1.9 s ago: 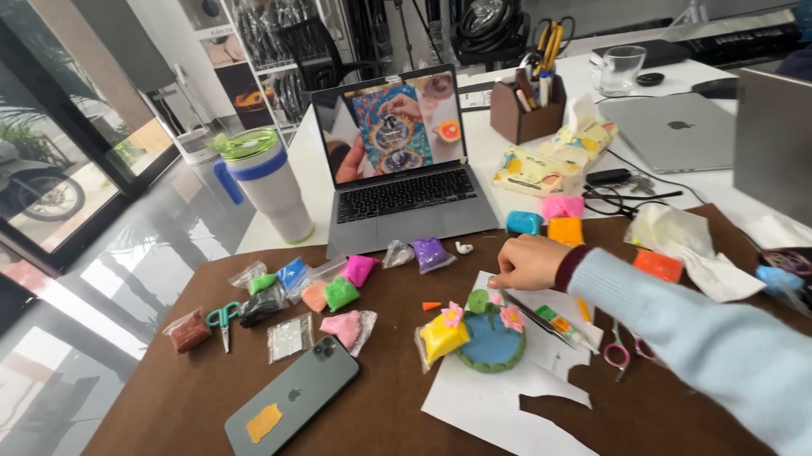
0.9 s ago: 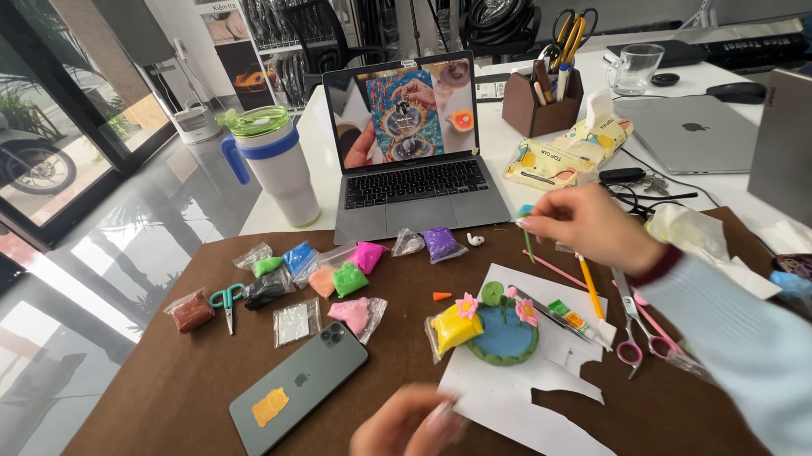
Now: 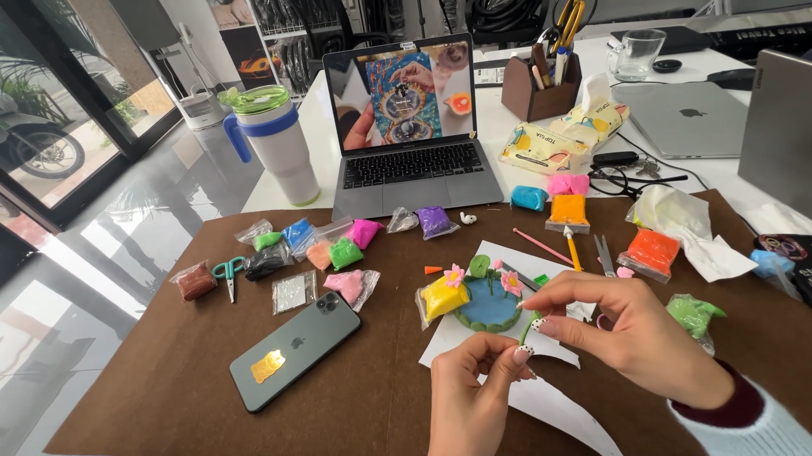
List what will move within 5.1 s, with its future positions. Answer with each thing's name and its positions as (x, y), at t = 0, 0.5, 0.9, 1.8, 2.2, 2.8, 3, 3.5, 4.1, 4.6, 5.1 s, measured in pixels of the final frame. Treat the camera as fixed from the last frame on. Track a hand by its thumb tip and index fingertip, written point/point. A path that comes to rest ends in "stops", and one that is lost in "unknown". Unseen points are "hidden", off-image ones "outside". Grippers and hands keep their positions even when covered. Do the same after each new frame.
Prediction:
green clay lotus pod stem: (527, 329) (524, 325) (530, 326) (504, 299) (490, 277) (484, 273) (486, 271) (495, 271) (541, 307) (563, 321) (558, 323)
left hand: (522, 348)/(526, 360) (523, 342)/(531, 348) (533, 348)/(539, 343) (501, 305)/(504, 296) (487, 288)/(487, 278) (485, 281)/(490, 275) (489, 278)/(492, 266) (492, 276)/(497, 264) (527, 306)/(525, 302) (535, 318)/(538, 331) (541, 310)/(537, 325)
right hand: (540, 325)/(521, 310) (531, 333)/(523, 329) (531, 336)/(528, 338) (529, 311)/(518, 299) (583, 288)/(576, 289) (587, 293)/(576, 296) (587, 295)/(576, 297) (588, 296)/(576, 300) (538, 315)/(540, 297) (573, 312)/(573, 317) (577, 311)/(569, 308)

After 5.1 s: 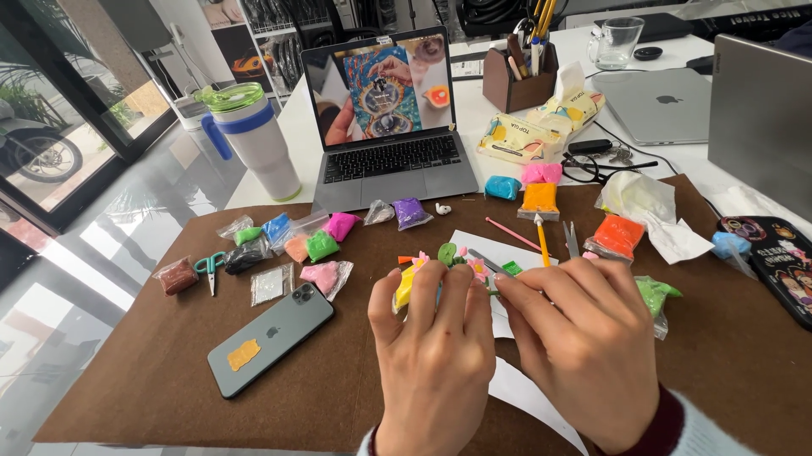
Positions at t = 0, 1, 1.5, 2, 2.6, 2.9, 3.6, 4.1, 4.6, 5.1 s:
green clay lotus pod stem: (492, 300) (486, 303) (496, 293) (494, 295) (494, 301) (483, 304) (479, 299) (440, 273) (459, 273) (463, 295)
left hand: (470, 287)/(470, 302) (465, 298)/(470, 315) (460, 289)/(462, 307) (472, 296)/(473, 306) (472, 298)/(472, 322) (463, 310)/(462, 329) (488, 321)/(478, 295) (465, 273)/(458, 274) (464, 279)/(464, 283) (462, 303)/(467, 308)
right hand: (508, 288)/(502, 285) (496, 310)/(487, 294) (511, 299)/(506, 290) (512, 287)/(503, 289) (502, 303)/(496, 297) (490, 317)/(485, 303) (498, 314)/(485, 317) (537, 300)/(528, 280) (523, 296)/(508, 276) (471, 302)/(458, 290)

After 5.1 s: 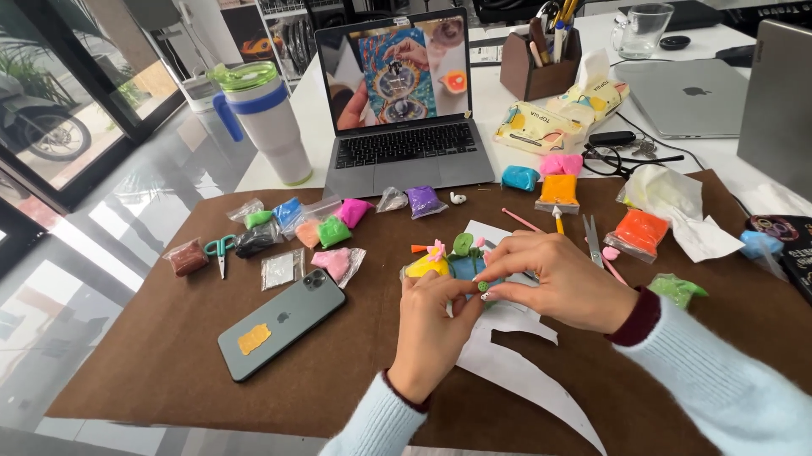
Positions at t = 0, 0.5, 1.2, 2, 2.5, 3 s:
green clay lotus pod stem: (481, 289) (514, 249) (516, 250) (470, 259) stops
left hand: (479, 297)/(484, 302) (422, 291)/(398, 258) (424, 292)/(398, 259) (393, 270)/(382, 261) (391, 273)/(383, 269) (394, 273)/(387, 274)
right hand: (489, 297)/(475, 284) (521, 249)/(513, 237) (523, 249)/(514, 236) (467, 255)/(472, 249) stops

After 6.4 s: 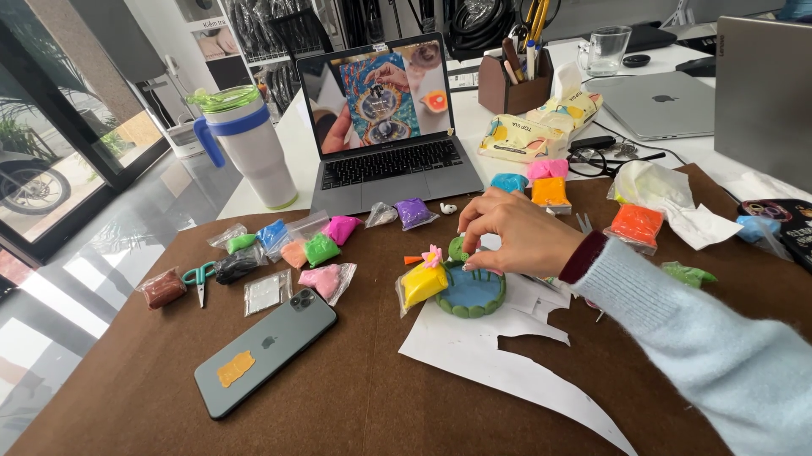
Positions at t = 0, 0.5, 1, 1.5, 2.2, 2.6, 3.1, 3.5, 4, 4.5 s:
green clay lotus pod stem: (472, 271) (472, 273) (468, 261) (539, 328) (609, 370) (634, 406) (663, 430) (669, 442) (673, 440) (617, 342)
right hand: (467, 262)/(473, 260) (465, 263)/(469, 261) (462, 248)/(467, 243) (561, 334)/(544, 312) (593, 412)/(576, 418) (636, 426)/(604, 406) (651, 437)/(639, 440) (651, 446)/(623, 436) (664, 448)/(641, 442) (597, 365)/(591, 360)

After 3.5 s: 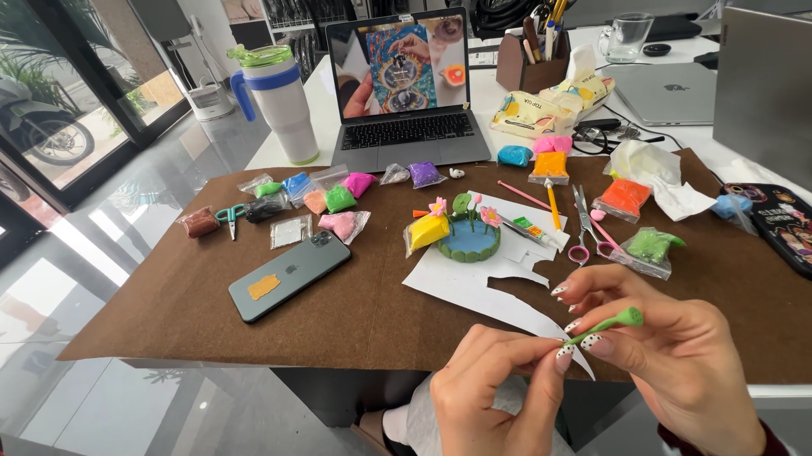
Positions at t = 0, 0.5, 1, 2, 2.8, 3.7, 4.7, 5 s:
green clay lotus pod stem: (604, 326) (609, 328) (584, 265) (587, 266) (581, 274) (577, 262) (559, 263) (600, 200)
left hand: (565, 345)/(565, 348) (575, 349)/(574, 361) (551, 296)/(556, 301) (549, 301)/(562, 304) (551, 305)/(564, 307) (540, 295)/(556, 302) (543, 304)/(551, 308) (489, 297)/(492, 303)
right hand: (594, 338)/(575, 333) (604, 338)/(587, 335) (564, 284)/(559, 280) (570, 278)/(563, 287) (567, 288)/(556, 283) (564, 278)/(558, 280) (548, 278)/(543, 283) (594, 225)/(577, 222)

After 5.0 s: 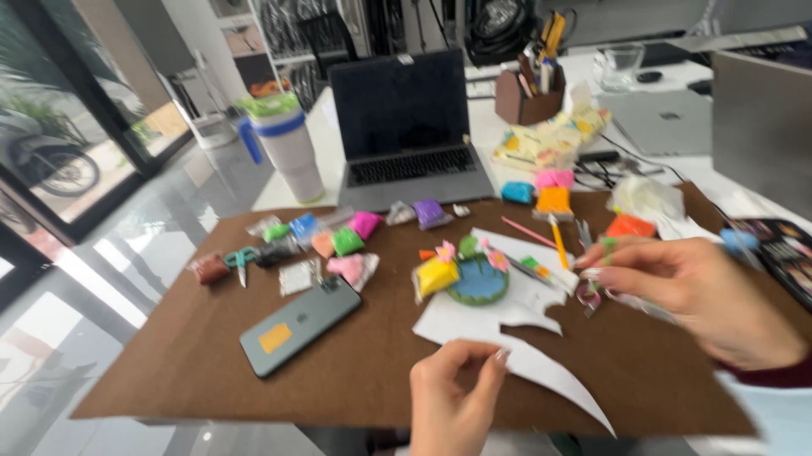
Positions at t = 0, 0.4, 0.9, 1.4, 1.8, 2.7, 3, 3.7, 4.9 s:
green clay lotus pod stem: (605, 257) (560, 247) (522, 238) stops
small clear bag of metal pins: (299, 276) (299, 276) (299, 276) (299, 276) (299, 276) (303, 273) (286, 238) (490, 356) (507, 351)
left hand: (501, 354)/(505, 358) (401, 287)/(403, 270) (250, 214)/(243, 211) (352, 257)/(351, 251) (294, 245)/(293, 244) (308, 289)/(297, 271) (297, 251)/(274, 267) (486, 338)/(494, 337) (451, 372)/(477, 361)
right hand: (601, 278)/(583, 274) (544, 236)/(551, 240) (546, 219)/(550, 217) (677, 265)/(675, 271) (605, 253)/(608, 257) unknown

